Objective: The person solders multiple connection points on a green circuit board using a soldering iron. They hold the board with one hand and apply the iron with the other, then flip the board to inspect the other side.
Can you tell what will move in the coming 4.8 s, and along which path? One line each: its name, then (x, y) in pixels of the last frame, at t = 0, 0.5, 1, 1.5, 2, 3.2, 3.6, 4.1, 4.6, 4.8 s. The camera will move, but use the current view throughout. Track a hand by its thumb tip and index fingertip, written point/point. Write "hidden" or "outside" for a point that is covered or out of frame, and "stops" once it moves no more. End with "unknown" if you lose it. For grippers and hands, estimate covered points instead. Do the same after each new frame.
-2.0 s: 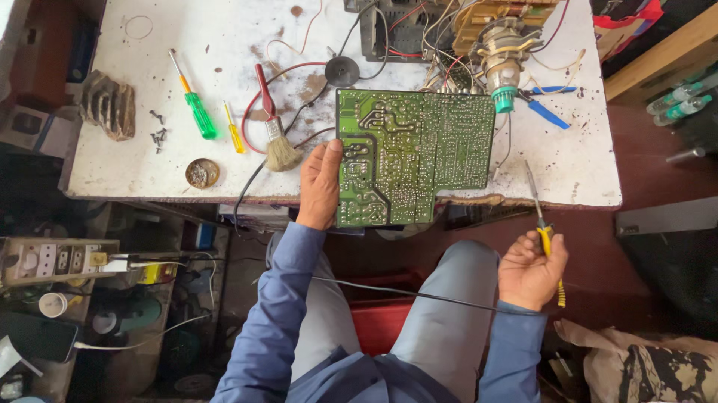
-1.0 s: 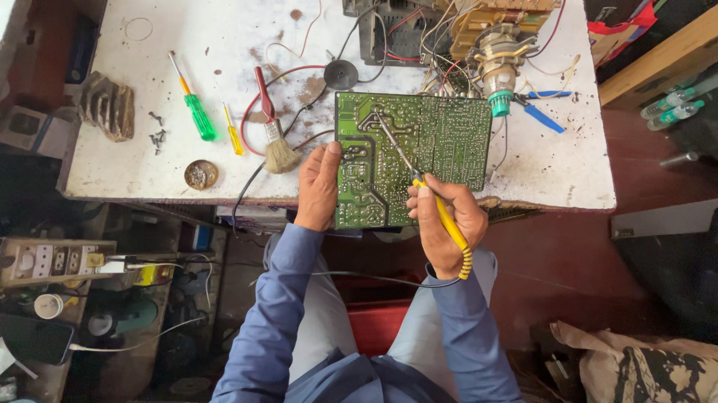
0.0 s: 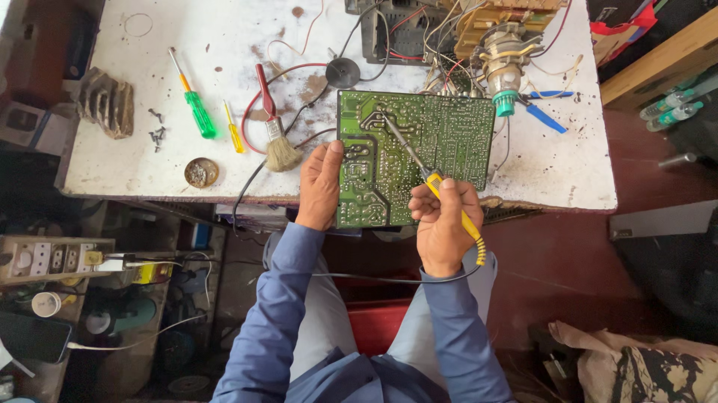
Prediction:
yellow-handled soldering iron: (433, 180) (524, 227) (531, 231) (427, 195) (418, 199) (435, 207) (538, 234) (543, 240) (408, 202) (403, 200)
right hand: (451, 181)/(443, 183) (545, 232)/(529, 230) (549, 238)/(533, 234) (445, 196)/(434, 194) (436, 202)/(425, 203) (451, 213)/(445, 212) (559, 245)/(542, 240) (562, 249)/(548, 242) (416, 209)/(417, 197) (408, 206)/(411, 194)

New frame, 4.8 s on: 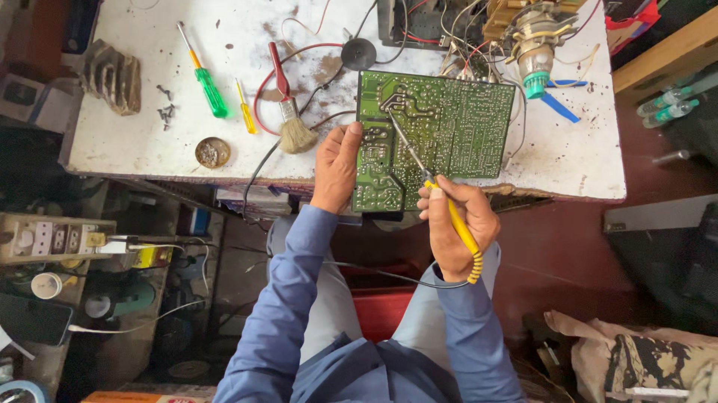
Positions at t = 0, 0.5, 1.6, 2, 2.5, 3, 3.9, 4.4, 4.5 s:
yellow-handled soldering iron: (432, 186) (432, 186) (458, 191) (556, 224) (472, 171) (468, 163) (465, 173) stops
right hand: (438, 191)/(441, 180) (437, 192)/(440, 180) (476, 197)/(468, 194) (575, 229)/(558, 226) (492, 170)/(481, 173) (487, 163)/(477, 165) (484, 172)/(474, 175) stops

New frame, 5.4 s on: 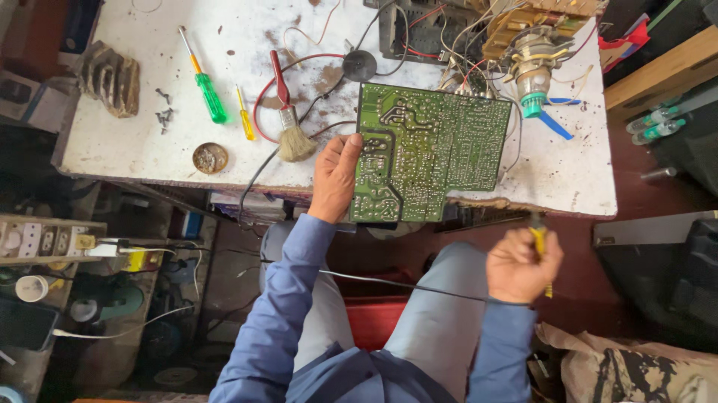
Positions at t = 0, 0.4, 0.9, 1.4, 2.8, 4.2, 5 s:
yellow-handled soldering iron: (538, 232) (480, 224) (417, 202) (415, 203) (475, 165) (440, 188) (434, 192)
right hand: (556, 235)/(542, 234) (498, 233)/(497, 227) (423, 209)/(427, 197) (423, 209)/(426, 201) (493, 161)/(485, 163) (458, 190)/(447, 192) (451, 196)/(440, 197)

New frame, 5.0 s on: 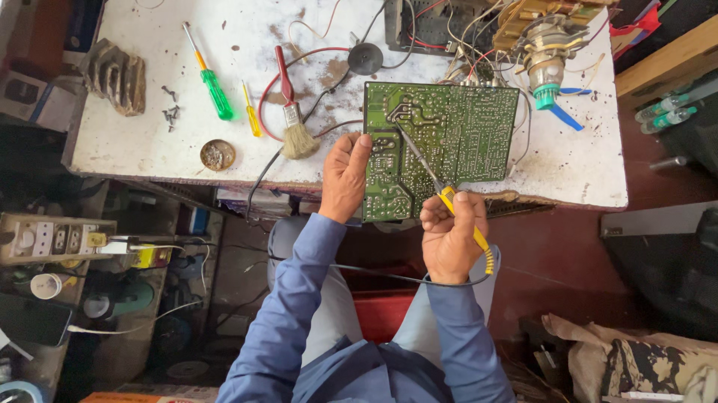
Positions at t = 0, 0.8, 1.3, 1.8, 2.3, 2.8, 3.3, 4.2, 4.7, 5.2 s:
yellow-handled soldering iron: (447, 193) (449, 193) (434, 199) (449, 193) (445, 197) (565, 238) (551, 235) (439, 195) (447, 191) (442, 201)
left hand: (365, 139)/(375, 140) (365, 139)/(374, 142) (364, 139)/(373, 139) (365, 140)/(374, 140) (363, 139)/(373, 141) (359, 138)/(367, 147) (360, 137)/(366, 153) (353, 141)/(365, 143) stops
right hand: (465, 197)/(453, 197) (470, 195)/(458, 196) (443, 205)/(443, 195) (468, 195)/(461, 198) (462, 202)/(457, 200) (587, 249)/(569, 243) (571, 245)/(558, 241) (449, 200)/(449, 192) (466, 193)/(456, 195) (458, 205)/(454, 202)

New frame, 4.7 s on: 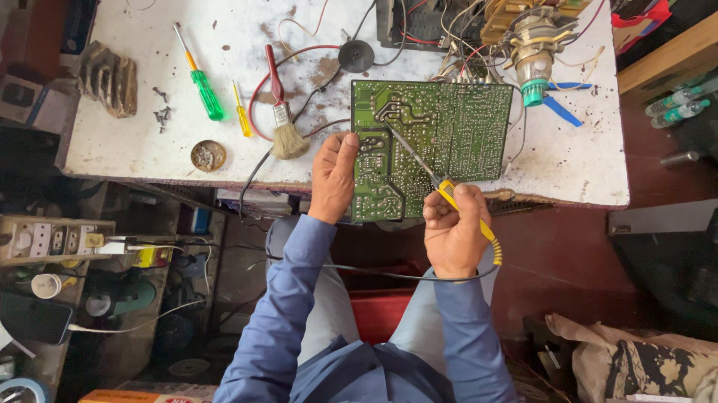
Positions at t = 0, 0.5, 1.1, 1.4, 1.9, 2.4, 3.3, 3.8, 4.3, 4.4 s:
yellow-handled soldering iron: (445, 187) (439, 197) (535, 222) (458, 188) (448, 183) (441, 190) (487, 190) (456, 162) (446, 162) (444, 163)
right hand: (465, 189)/(455, 191) (456, 202)/(452, 199) (556, 229)/(547, 226) (478, 189)/(466, 190) (468, 185)/(456, 187) (458, 189)/(450, 193) (509, 195)/(496, 193) (477, 159)/(466, 162) (467, 162)/(455, 165) (466, 165)/(454, 166)

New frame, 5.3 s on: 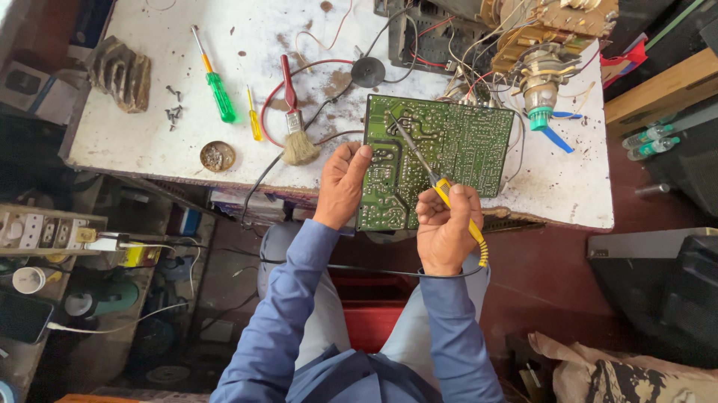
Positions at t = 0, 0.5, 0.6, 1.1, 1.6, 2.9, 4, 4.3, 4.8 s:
yellow-handled soldering iron: (441, 186) (438, 185) (436, 187) (552, 244) (569, 261) (431, 189) (487, 217) (549, 252) (525, 240)
right hand: (459, 188)/(448, 189) (457, 187)/(447, 187) (453, 189)/(447, 188) (574, 251)/(552, 248) (587, 270)/(568, 263) (439, 196)/(440, 185) (508, 223)/(497, 219) (570, 265)/(557, 259) (545, 245)/(532, 242)

